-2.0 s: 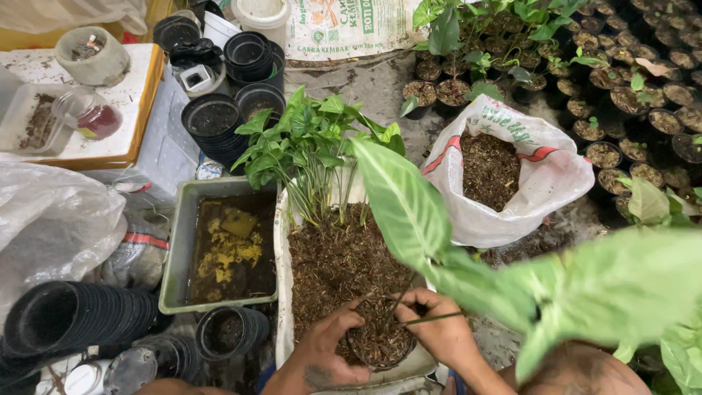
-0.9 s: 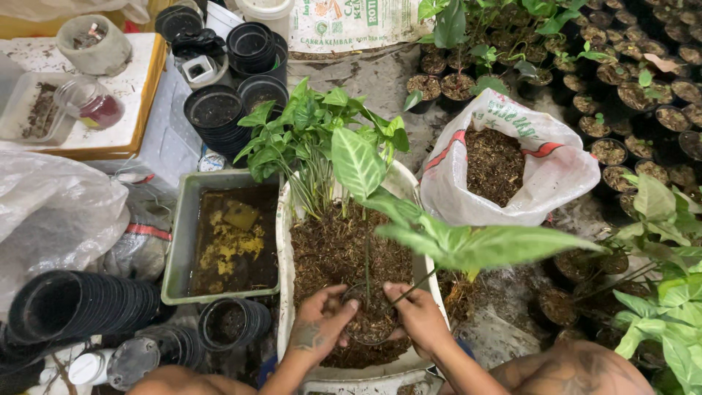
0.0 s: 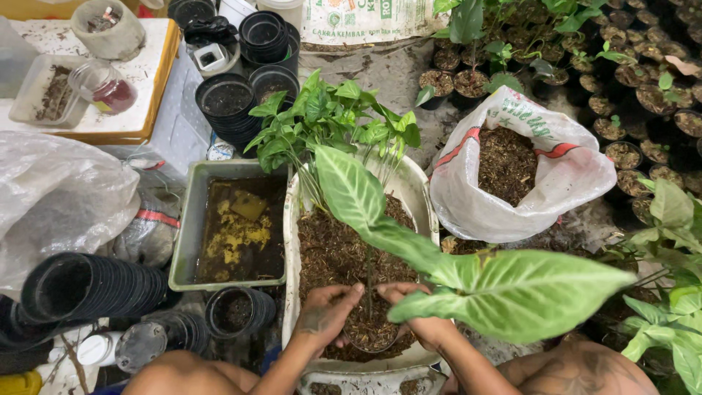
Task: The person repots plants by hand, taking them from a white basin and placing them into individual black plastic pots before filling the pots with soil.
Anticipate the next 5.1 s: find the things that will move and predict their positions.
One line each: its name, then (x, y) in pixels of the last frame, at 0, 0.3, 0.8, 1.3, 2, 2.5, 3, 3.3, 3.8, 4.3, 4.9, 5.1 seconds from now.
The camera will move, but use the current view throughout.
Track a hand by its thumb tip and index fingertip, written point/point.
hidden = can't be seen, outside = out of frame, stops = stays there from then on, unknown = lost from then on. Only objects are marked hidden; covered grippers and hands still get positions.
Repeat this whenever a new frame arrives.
small black pot with arrowhead plant: (370, 324) (365, 311) (370, 323) (371, 316) (373, 311) (365, 303) (367, 292) (348, 276) (355, 270) (382, 303) (386, 314) (381, 302)
left hand: (360, 290)/(358, 298) (351, 288)/(351, 293) (361, 294)/(357, 299) (366, 306)/(360, 297) (365, 310)/(357, 287) (352, 285)/(347, 291) (344, 288)/(345, 284) (327, 275)/(326, 272) (337, 274)/(335, 272) (361, 300)/(359, 292) (363, 305)/(362, 298) (358, 297)/(359, 294)
right hand: (385, 294)/(379, 292) (396, 287)/(387, 290) (383, 306)/(390, 293) (380, 308)/(382, 290) (385, 289)/(378, 291) (392, 290)/(384, 281) (399, 272)/(388, 274) (383, 352)/(396, 346) (395, 322)/(389, 316) (401, 307)/(397, 278) (416, 314)/(393, 299) (407, 301)/(398, 285)

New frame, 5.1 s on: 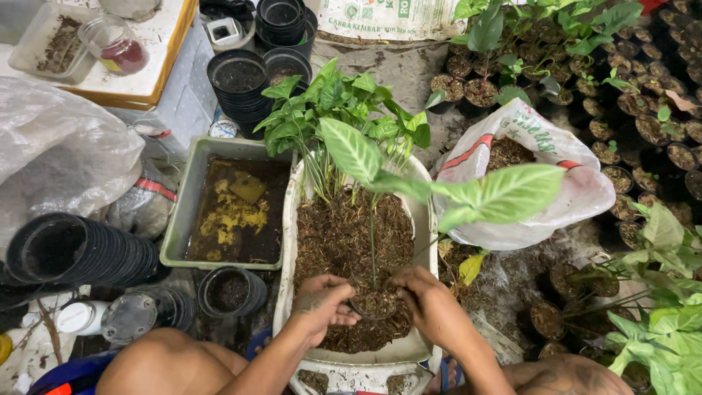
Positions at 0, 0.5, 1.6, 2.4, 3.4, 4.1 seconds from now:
small black pot with arrowhead plant: (374, 296) (373, 298) (363, 295) (365, 276) (382, 289) (384, 288)
left hand: (352, 290)/(351, 287) (353, 290)/(352, 288) (358, 293)/(346, 281) (370, 316)/(340, 244) (372, 323)/(369, 324) (374, 320)/(378, 297)
right hand: (401, 298)/(394, 281) (380, 307)/(369, 292) (370, 296)/(378, 277) (386, 277)/(387, 268) (406, 305)/(405, 263) (395, 325)/(398, 271)

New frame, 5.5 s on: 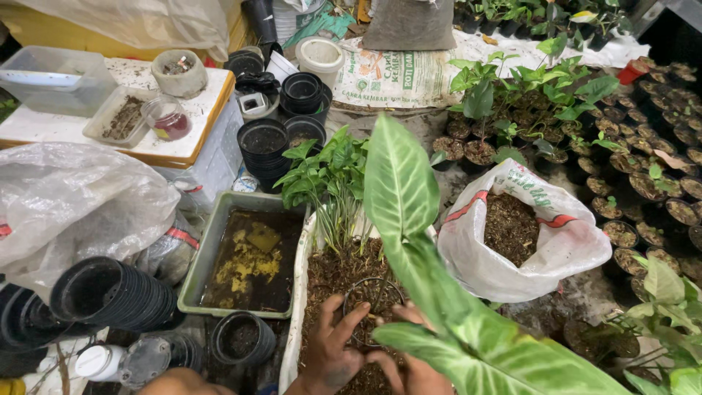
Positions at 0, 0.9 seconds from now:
small black pot with arrowhead plant: (374, 314) (368, 342)
left hand: (378, 350)/(363, 307) (363, 323)/(350, 322)
right hand: (376, 357)/(384, 326) (381, 335)/(380, 328)

